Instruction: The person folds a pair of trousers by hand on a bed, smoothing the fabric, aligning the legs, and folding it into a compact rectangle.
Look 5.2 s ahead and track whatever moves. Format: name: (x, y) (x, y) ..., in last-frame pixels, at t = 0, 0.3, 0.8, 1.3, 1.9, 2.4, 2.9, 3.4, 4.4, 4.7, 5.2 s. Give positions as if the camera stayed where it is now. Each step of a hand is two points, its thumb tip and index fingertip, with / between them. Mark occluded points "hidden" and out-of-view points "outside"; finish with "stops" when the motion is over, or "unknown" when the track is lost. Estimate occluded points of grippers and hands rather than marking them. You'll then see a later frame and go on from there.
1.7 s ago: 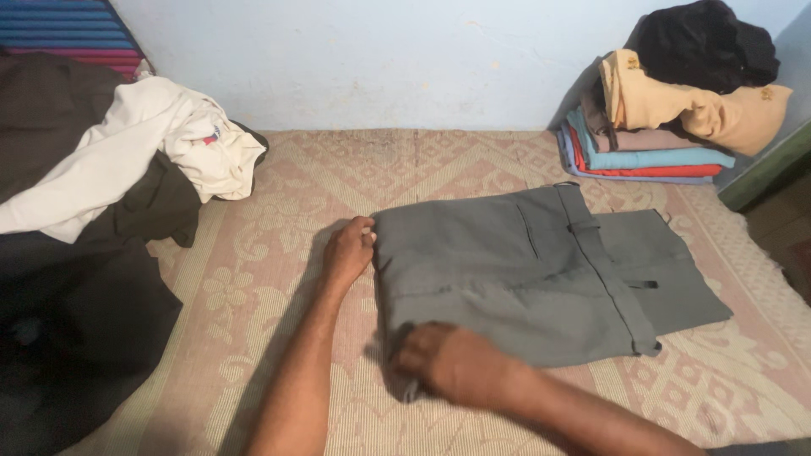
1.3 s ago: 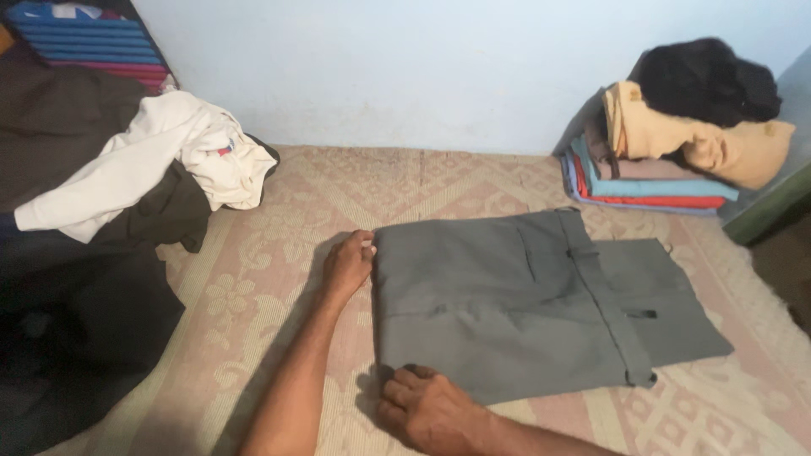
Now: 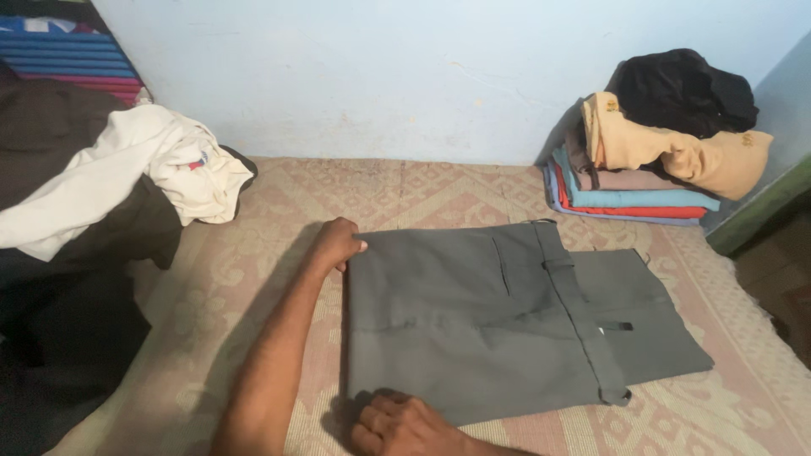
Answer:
grey trousers: (501, 319) (496, 318) (507, 329) (483, 336) (373, 331) (366, 327) (370, 323) (374, 323) stops
left hand: (364, 248)/(354, 244) (360, 235)/(353, 226) (368, 295)/(362, 253) (349, 291)/(351, 260) (238, 284)/(225, 263) (429, 298)/(427, 268) (451, 315)/(448, 276) (381, 266)/(390, 249) (428, 356)/(457, 359) (437, 356)/(476, 356) (433, 340)/(464, 329)
right hand: (367, 453)/(374, 436) (355, 445)/(356, 428) (397, 384)/(403, 371) (534, 266)/(546, 259) (454, 301)/(462, 300) (440, 300)/(449, 295) (455, 289)/(450, 285) (424, 304)/(454, 257) (477, 326)/(479, 318) stops

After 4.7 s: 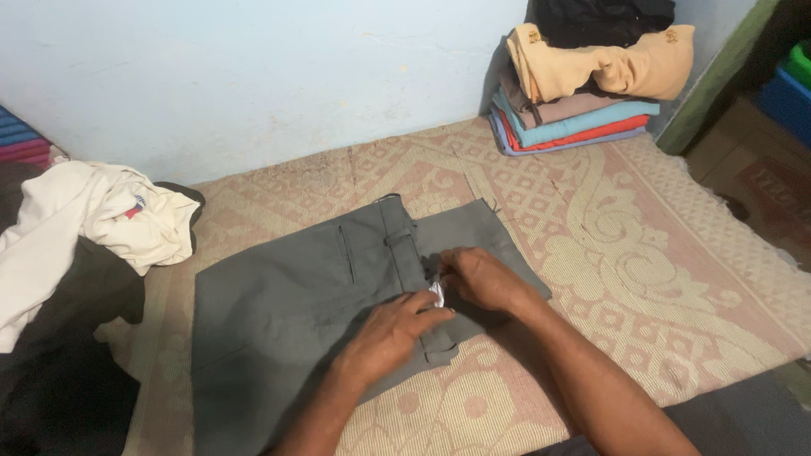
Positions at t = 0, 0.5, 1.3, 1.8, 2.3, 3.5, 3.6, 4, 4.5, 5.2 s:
grey trousers: (347, 319) (347, 317) (349, 316) (345, 318) (344, 320) (345, 318) (345, 317) (343, 315) (345, 309) (340, 303)
left hand: (413, 325)/(448, 314) (408, 311)/(433, 293) (388, 291)/(395, 285) (385, 288)/(393, 284) (386, 289)/(391, 287) (414, 290)/(395, 257) (423, 309)/(397, 270) (428, 327)/(406, 277) stops
right hand: (446, 280)/(444, 273) (447, 282)/(446, 276) (425, 270)/(427, 271) (434, 256)/(435, 255) (433, 292)/(442, 287) (422, 282)/(408, 279) (426, 265)/(417, 267) (413, 284)/(412, 258) (411, 280)/(418, 249) (408, 276)/(418, 243)

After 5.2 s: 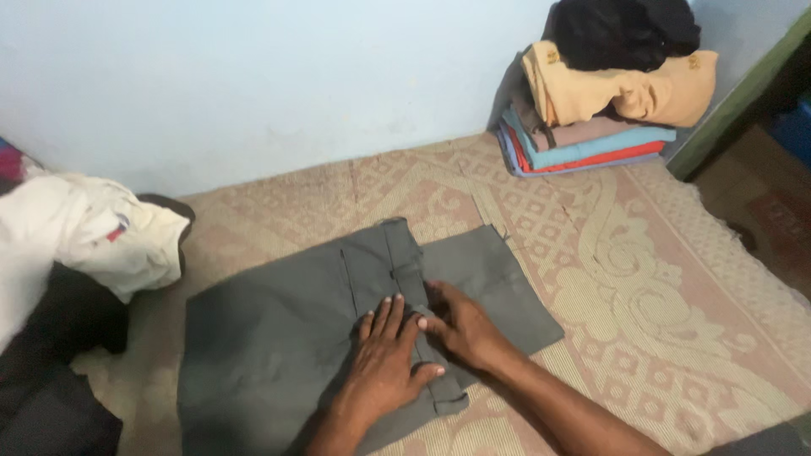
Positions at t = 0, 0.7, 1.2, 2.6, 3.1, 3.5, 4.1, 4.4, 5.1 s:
grey trousers: (345, 345) (347, 351) (349, 349) (314, 357) (310, 360) (318, 358) (317, 358) (322, 354) (321, 352)
left hand: (439, 373)/(414, 317) (440, 377)/(428, 317) (439, 376)/(426, 317) (376, 321)/(370, 291) (397, 327)/(398, 313) (398, 358)/(392, 338) (351, 317)/(343, 293) (360, 332)/(332, 291) (273, 290)/(232, 269)
right hand: (419, 318)/(429, 279) (497, 279)/(521, 263) (492, 291)/(509, 253) (407, 362)/(391, 288) (417, 334)/(407, 270) (411, 353)/(403, 288) (380, 322)/(365, 292) (359, 342)/(361, 301) (351, 399)/(347, 321)

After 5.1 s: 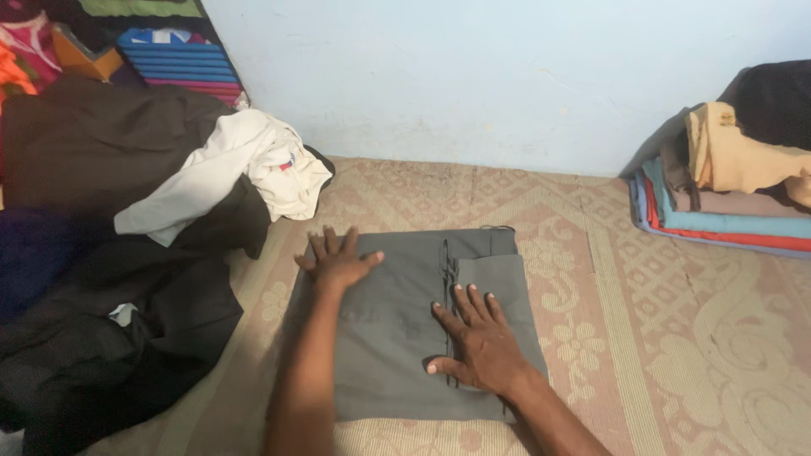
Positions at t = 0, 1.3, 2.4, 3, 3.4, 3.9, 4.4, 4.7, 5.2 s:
grey trousers: (405, 324) (405, 324) (410, 326) (413, 330) (403, 333) (411, 328) (441, 325) (474, 331) (481, 331)
left hand: (380, 258)/(352, 229) (419, 334)/(412, 292) (340, 375)/(321, 333) (437, 299)/(440, 293) (435, 301)/(441, 296) (304, 324)/(268, 320) (438, 315)/(440, 280) (532, 351)/(510, 293) (503, 367)/(486, 314)
right hand: (426, 372)/(439, 306) (414, 409)/(423, 320) (419, 421)/(425, 324) (450, 341)/(487, 317) (463, 328)/(476, 318) (416, 392)/(423, 322) (491, 295)/(458, 283) (509, 279)/(494, 292) (520, 283)/(519, 275)

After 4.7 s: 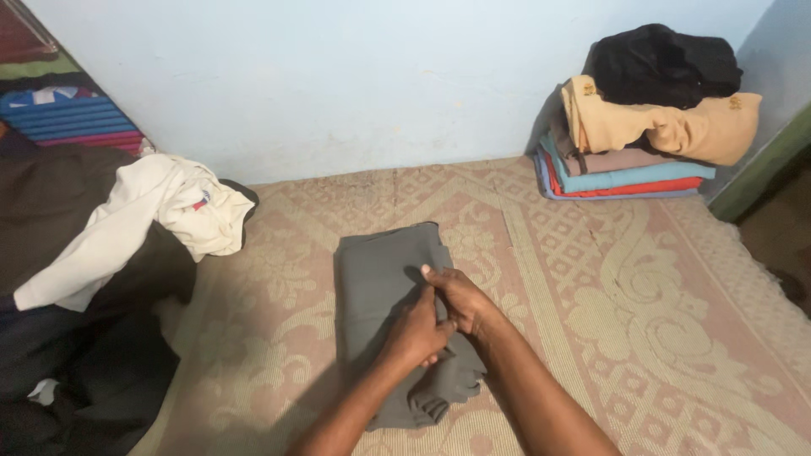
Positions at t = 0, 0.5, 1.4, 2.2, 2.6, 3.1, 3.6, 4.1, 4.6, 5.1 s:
grey trousers: (403, 319) (408, 318) (410, 314) (411, 319) (406, 316) (408, 319) (450, 239) (431, 289) (433, 298) (437, 298)
left hand: (453, 324)/(428, 276) (430, 346)/(408, 300) (393, 288)/(381, 256) (418, 356)/(386, 311) (502, 455)/(508, 410) (333, 281)/(333, 277) (332, 278)/(332, 273) (368, 281)/(362, 268) (438, 361)/(417, 286) (438, 366)/(417, 284)
right hand: (425, 263)/(421, 278) (437, 265)/(437, 258) (391, 342)/(404, 272) (415, 298)/(420, 265) (437, 288)/(462, 282) (430, 290)/(448, 273) (447, 237)/(449, 209) (394, 343)/(385, 312) (427, 298)/(434, 250) (420, 263)/(431, 217)

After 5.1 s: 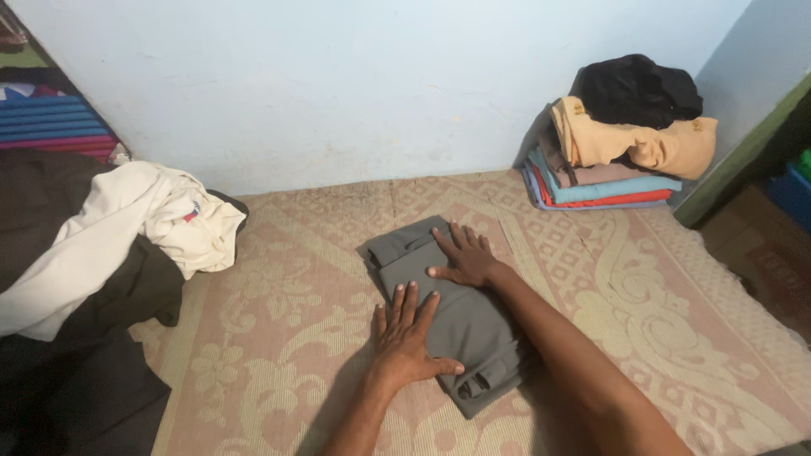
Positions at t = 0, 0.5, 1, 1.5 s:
grey trousers: (450, 308) (449, 310) (454, 312) (579, 276)
left hand: (461, 375)/(432, 294) (453, 383)/(432, 300) (371, 301)/(364, 294) (375, 301)/(367, 293)
right hand: (429, 275)/(436, 229) (495, 344)/(512, 288) (464, 254)/(472, 254) (637, 259)/(644, 255)

